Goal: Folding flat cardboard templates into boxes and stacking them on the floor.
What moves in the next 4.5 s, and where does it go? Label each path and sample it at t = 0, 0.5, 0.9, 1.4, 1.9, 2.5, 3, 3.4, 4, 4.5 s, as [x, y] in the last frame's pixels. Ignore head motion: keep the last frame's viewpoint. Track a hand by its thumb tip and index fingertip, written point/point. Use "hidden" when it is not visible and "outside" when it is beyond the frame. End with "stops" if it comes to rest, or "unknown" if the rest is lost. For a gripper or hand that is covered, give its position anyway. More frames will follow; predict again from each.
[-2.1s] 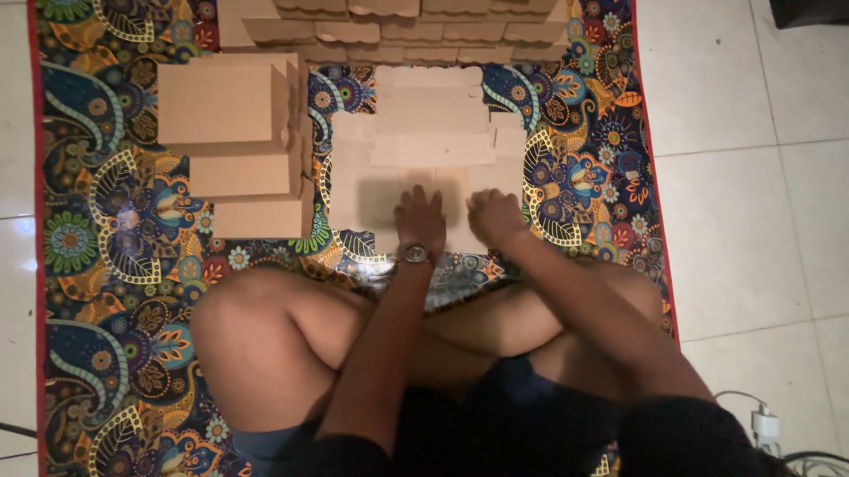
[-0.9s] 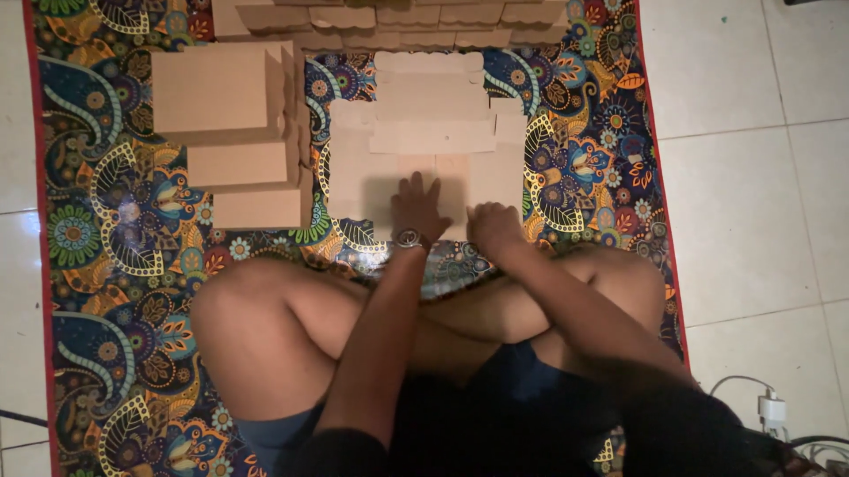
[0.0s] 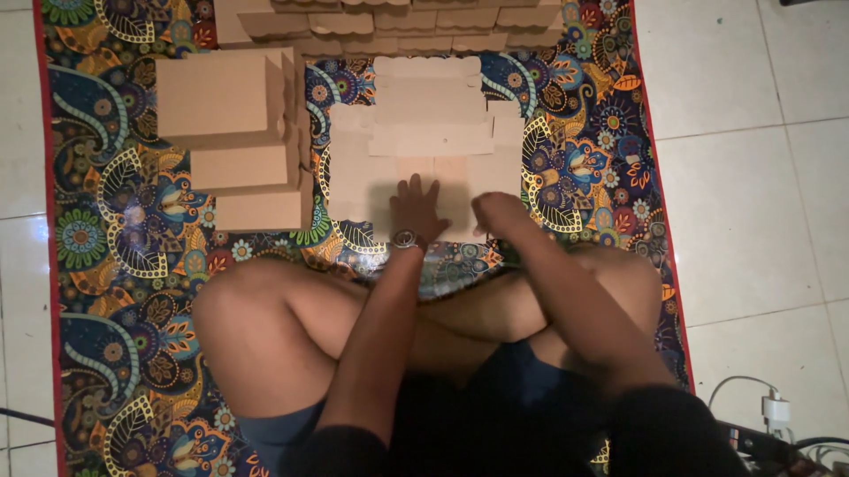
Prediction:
flat brown cardboard box template: [426, 151] [429, 154] [433, 150] [432, 150] [430, 156] [430, 156] [434, 153] [434, 154] [437, 182] [441, 179]
left hand: [448, 222]/[435, 182] [449, 221]/[439, 187] [408, 174]/[409, 171] [393, 203]/[397, 185] [385, 220]/[387, 209] [406, 218]/[407, 215] [399, 221]/[401, 201] [397, 237]/[407, 198] [398, 188]/[377, 176] [417, 172]/[417, 173]
right hand: [477, 236]/[482, 218] [449, 220]/[456, 204] [455, 225]/[437, 196] [453, 230]/[433, 195] [452, 230]/[433, 201] [438, 231]/[431, 201] [432, 228]/[433, 201] [431, 228]/[433, 200] [452, 219]/[457, 218] [458, 185]/[457, 185]

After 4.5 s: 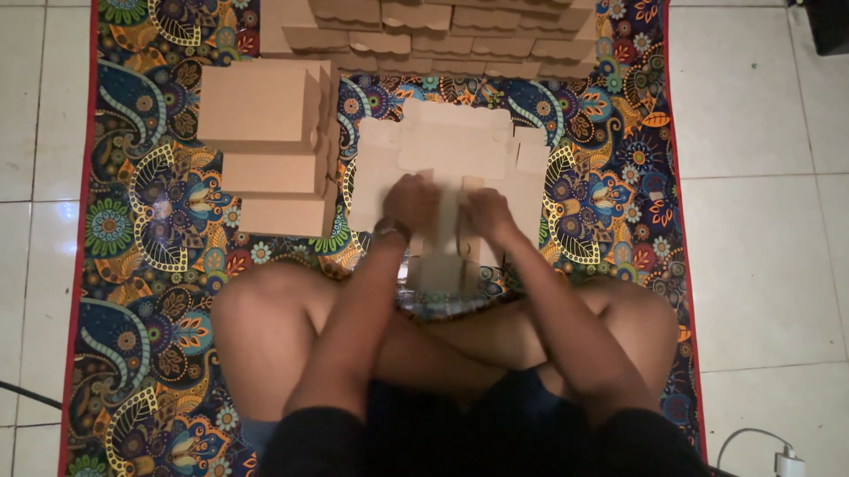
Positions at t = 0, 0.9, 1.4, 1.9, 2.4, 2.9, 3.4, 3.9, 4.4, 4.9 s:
flat brown cardboard box template: [450, 197] [443, 200] [443, 207] [450, 205] [446, 205] [438, 215] stops
left hand: [426, 189]/[427, 189] [442, 218]/[444, 198] [441, 218]/[443, 201] [425, 202]/[421, 189] [420, 212]/[412, 201] [400, 181]/[371, 157] [416, 180]/[413, 181] [413, 173]/[421, 164] [413, 171]/[422, 157] [411, 171]/[420, 154]
right hand: [465, 205]/[465, 204] [479, 202]/[476, 189] [463, 224]/[460, 210] [458, 221]/[436, 208] [459, 222]/[438, 206] [475, 197]/[483, 174] [471, 194]/[467, 175] [473, 176]/[472, 162] [477, 178]/[470, 161] [474, 195]/[472, 179]

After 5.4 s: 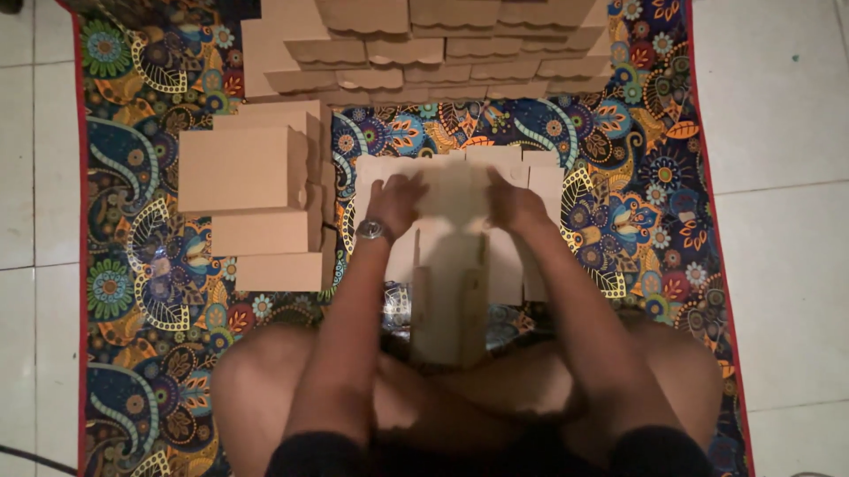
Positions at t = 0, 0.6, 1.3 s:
flat brown cardboard box template: [450, 254] [449, 251] [459, 236]
left hand: [414, 212]/[428, 188] [416, 210]/[411, 208] [416, 207]/[417, 194]
right hand: [486, 222]/[488, 174] [488, 223]/[490, 227] [498, 218]/[504, 197]

